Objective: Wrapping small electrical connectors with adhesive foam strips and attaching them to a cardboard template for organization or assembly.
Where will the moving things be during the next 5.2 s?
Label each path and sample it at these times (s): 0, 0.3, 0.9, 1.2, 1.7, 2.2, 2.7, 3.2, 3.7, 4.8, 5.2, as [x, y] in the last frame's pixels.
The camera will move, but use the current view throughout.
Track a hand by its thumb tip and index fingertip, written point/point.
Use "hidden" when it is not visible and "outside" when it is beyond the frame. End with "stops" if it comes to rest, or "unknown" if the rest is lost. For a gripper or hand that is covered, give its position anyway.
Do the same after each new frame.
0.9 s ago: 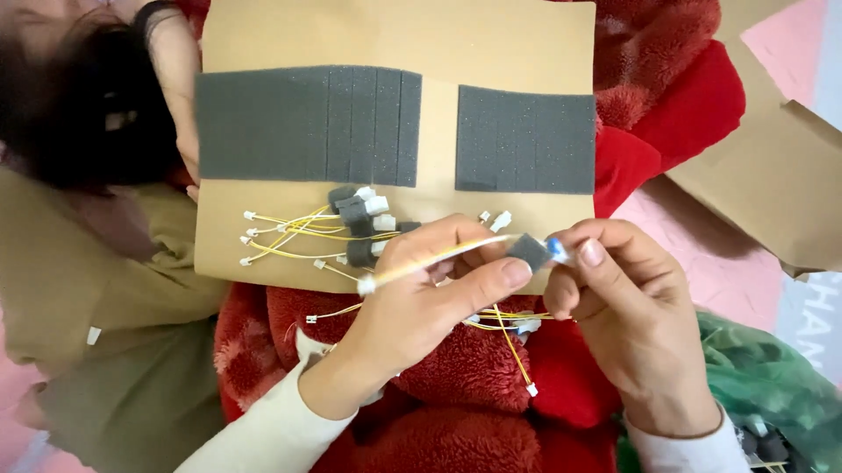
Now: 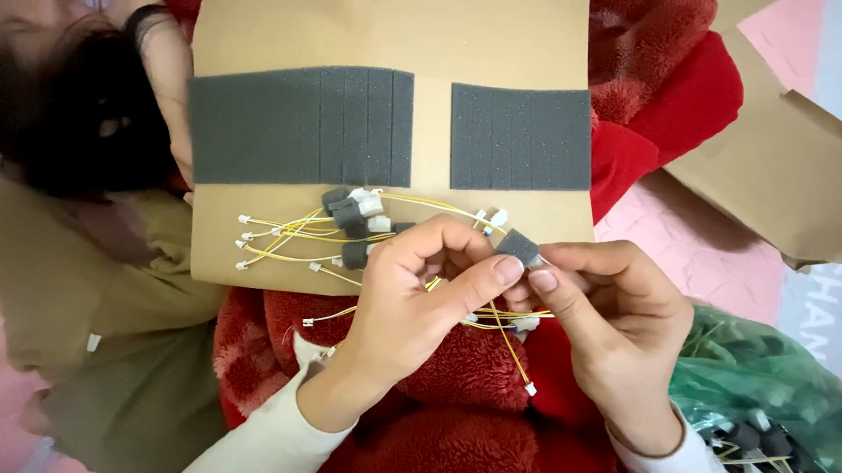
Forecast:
white connector with yellow and white wires: [489, 226] [489, 227] [486, 228] [486, 227] [484, 227] [481, 226] [478, 225] [492, 240] [481, 256] [480, 275] [472, 279]
dark gray foam strip: [517, 248] [512, 246] [510, 247] [510, 248] [507, 246] [504, 247] [502, 248] [523, 257] [518, 230] [511, 277] [499, 269]
left hand: [508, 274]/[494, 271] [505, 270]/[496, 273] [503, 272]/[488, 276] [501, 272]/[486, 276] [497, 269]/[488, 270] [497, 270]/[485, 272] [504, 266]/[488, 274] [506, 289]/[505, 256] [483, 268]/[479, 250] [515, 330]/[528, 228] [500, 297]/[514, 251]
right hand: [541, 283]/[549, 259] [540, 281]/[550, 261] [538, 284]/[546, 261] [535, 282]/[545, 259] [531, 281]/[541, 260] [530, 281]/[542, 262] [522, 285]/[541, 270] [554, 287]/[565, 274] [532, 292]/[537, 284] [543, 294]/[546, 278] [531, 310]/[537, 272]

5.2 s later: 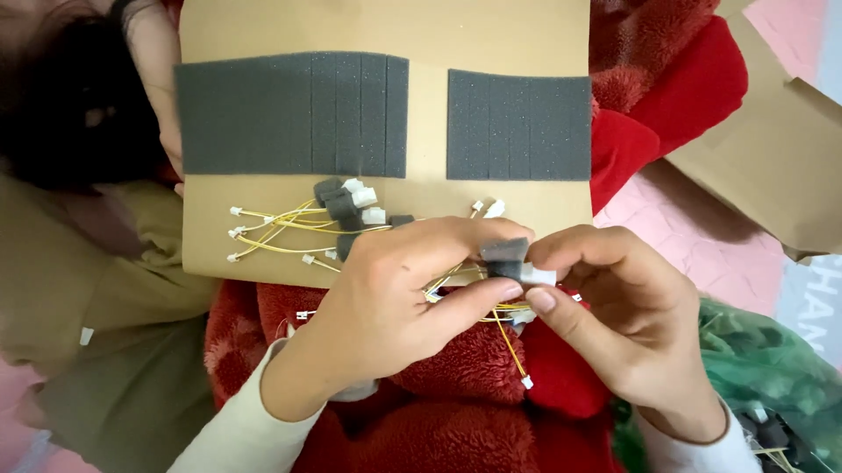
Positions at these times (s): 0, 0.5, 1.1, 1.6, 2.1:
white connector with yellow and white wires: [476, 271] [477, 287] [477, 287] [480, 290] [484, 296]
dark gray foam strip: [504, 260] [506, 274] [506, 283] stops
left hand: [505, 289]/[520, 242] [505, 309]/[528, 271] [511, 319]/[523, 274] [515, 318]/[525, 266] [497, 274]/[511, 265]
right hand: [536, 303]/[542, 263] [545, 304]/[547, 273] [545, 308]/[550, 274] [537, 292]/[544, 280] [529, 301]/[537, 282]

